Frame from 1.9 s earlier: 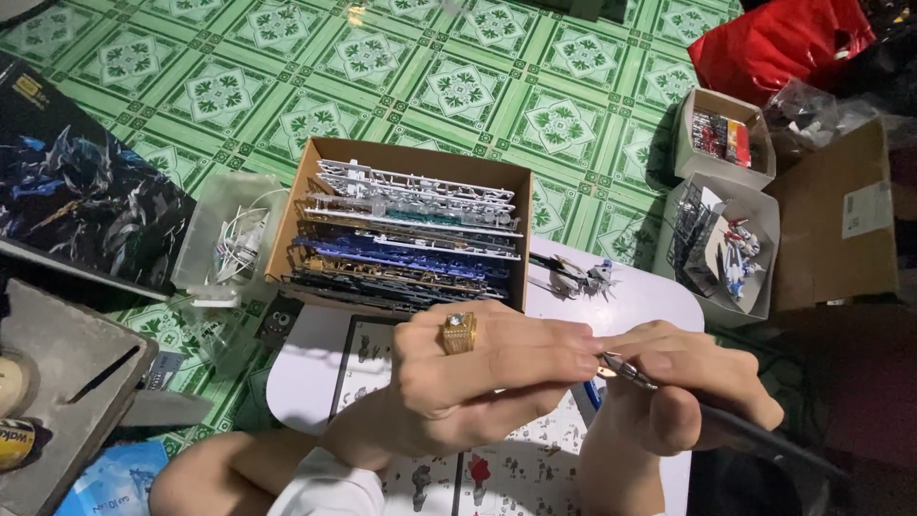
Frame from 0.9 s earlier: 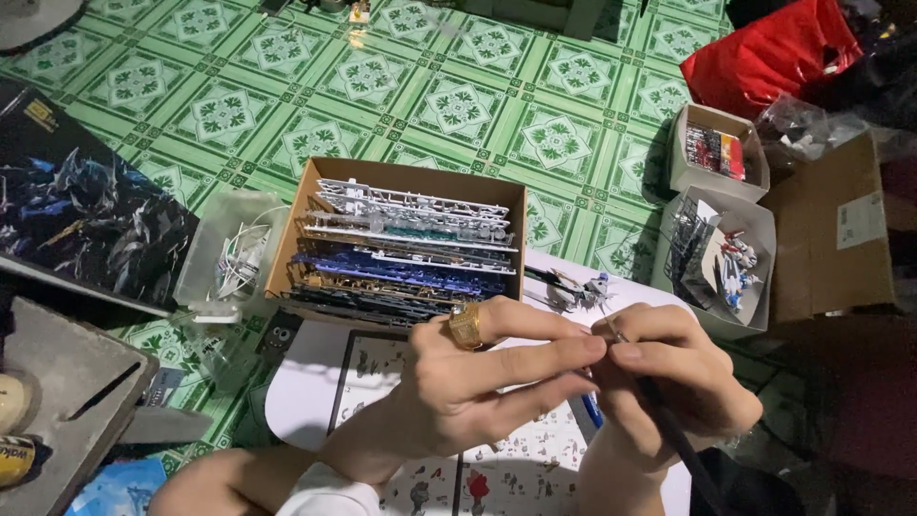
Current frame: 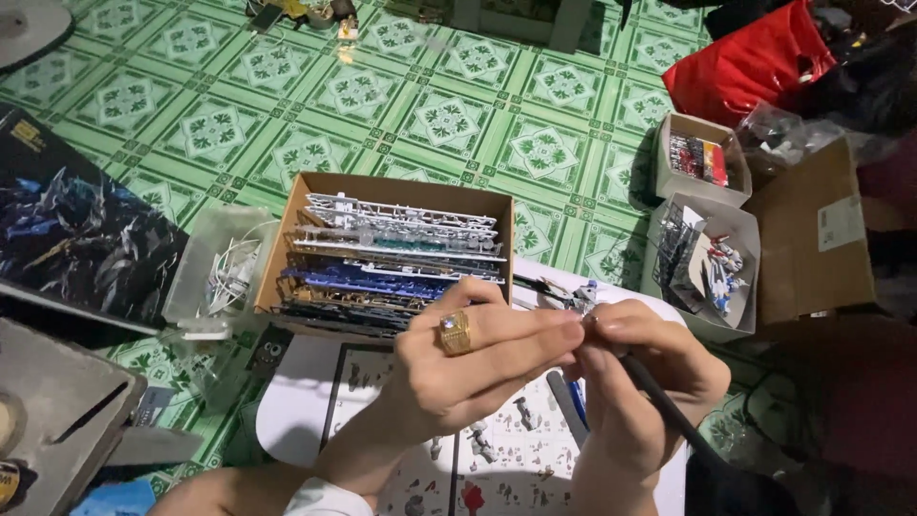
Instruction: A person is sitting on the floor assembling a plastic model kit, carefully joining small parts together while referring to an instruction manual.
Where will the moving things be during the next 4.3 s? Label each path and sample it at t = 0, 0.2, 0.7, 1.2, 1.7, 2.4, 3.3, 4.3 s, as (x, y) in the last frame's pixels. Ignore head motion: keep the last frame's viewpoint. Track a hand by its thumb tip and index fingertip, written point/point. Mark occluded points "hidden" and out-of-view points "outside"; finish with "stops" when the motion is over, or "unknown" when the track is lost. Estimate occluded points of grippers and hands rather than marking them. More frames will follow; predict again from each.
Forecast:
black hobby knife: (658, 400) (668, 411) (694, 438) (664, 440) (657, 439) (656, 433) (670, 409) (667, 408)
small gold model part: (585, 327) (584, 337) (575, 346) (572, 342) (571, 344) (573, 343) (586, 332) (583, 333)
left hand: (556, 352)/(575, 329) (567, 356)/(569, 330) (553, 371)/(565, 348) (552, 375)/(559, 348) (553, 374)/(560, 348) (556, 373)/(554, 354) (560, 368)/(566, 345) (571, 359)/(566, 335)
right hand: (590, 348)/(606, 329) (609, 351)/(617, 325) (648, 391)/(629, 366) (610, 394)/(620, 366) (606, 397)/(614, 369) (609, 395)/(612, 369) (602, 354)/(629, 338) (623, 350)/(633, 323)

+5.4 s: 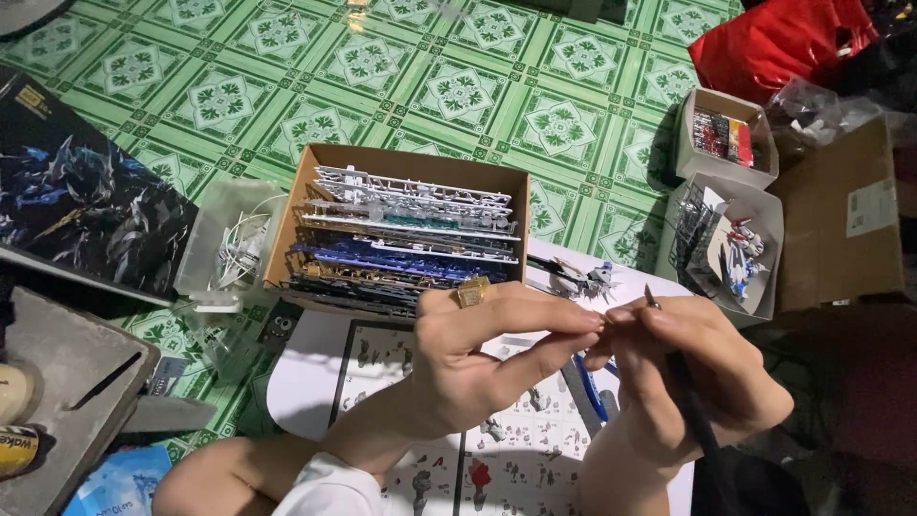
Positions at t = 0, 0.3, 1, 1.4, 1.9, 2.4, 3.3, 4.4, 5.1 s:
black hobby knife: (691, 403) (702, 399) (708, 431) (689, 428) (686, 427) (684, 422) (685, 427) (681, 429) (685, 408)
small gold model part: (603, 322) (606, 326) (602, 333) (605, 338) (599, 337) (597, 334) (596, 336) (594, 339) (605, 352)
left hand: (585, 347)/(587, 324) (586, 348)/(593, 318) (579, 356)/(578, 331) (581, 358)/(578, 339) (578, 357)/(575, 339) (576, 358)/(574, 336) (578, 357)/(578, 338) (575, 361)/(575, 337) (584, 362)/(591, 344)
right hand: (628, 337)/(654, 313) (644, 333)/(664, 311) (667, 387)/(654, 359) (646, 379)/(646, 349) (646, 373)/(638, 354) (646, 370)/(641, 349) (647, 382)/(636, 354) (647, 381)/(635, 355) (620, 361)/(654, 355)

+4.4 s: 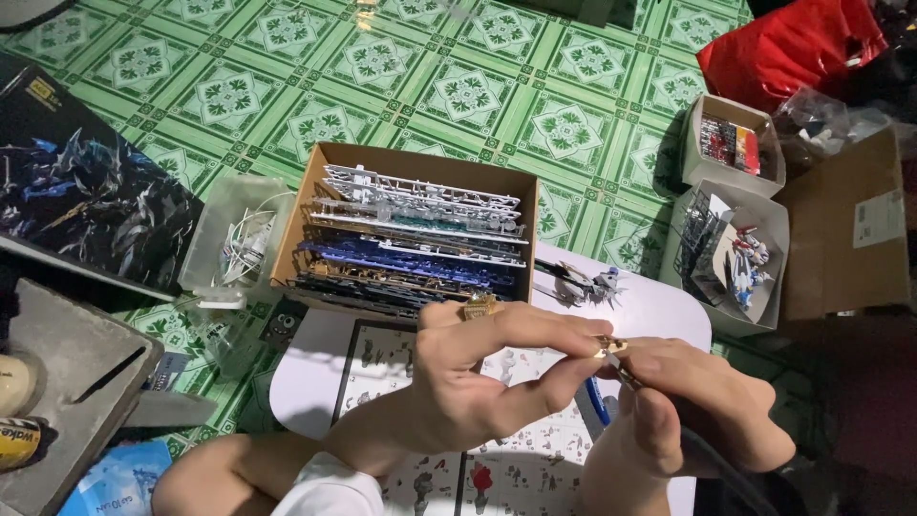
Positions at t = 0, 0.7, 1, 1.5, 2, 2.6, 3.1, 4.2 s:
black hobby knife: (693, 440) (699, 420) (680, 435) (700, 426) (710, 428) (699, 425) (696, 418) (714, 404)
small gold model part: (609, 347) (618, 361) (612, 360) (612, 364) (622, 358) (618, 349) (613, 343) (621, 324)
left hand: (588, 369)/(589, 345) (598, 371)/(606, 352) (595, 366)/(600, 345) (592, 374)/(597, 354) (603, 373)/(604, 356) (595, 373)/(610, 359) (597, 343)/(604, 335) (600, 346)/(605, 315)
right hand: (659, 391)/(646, 363) (632, 369)/(667, 365) (619, 363)/(649, 370) (634, 372)/(663, 361) (645, 372)/(675, 354) (629, 353)/(666, 348) (628, 352)/(663, 342) (642, 333)/(669, 314)

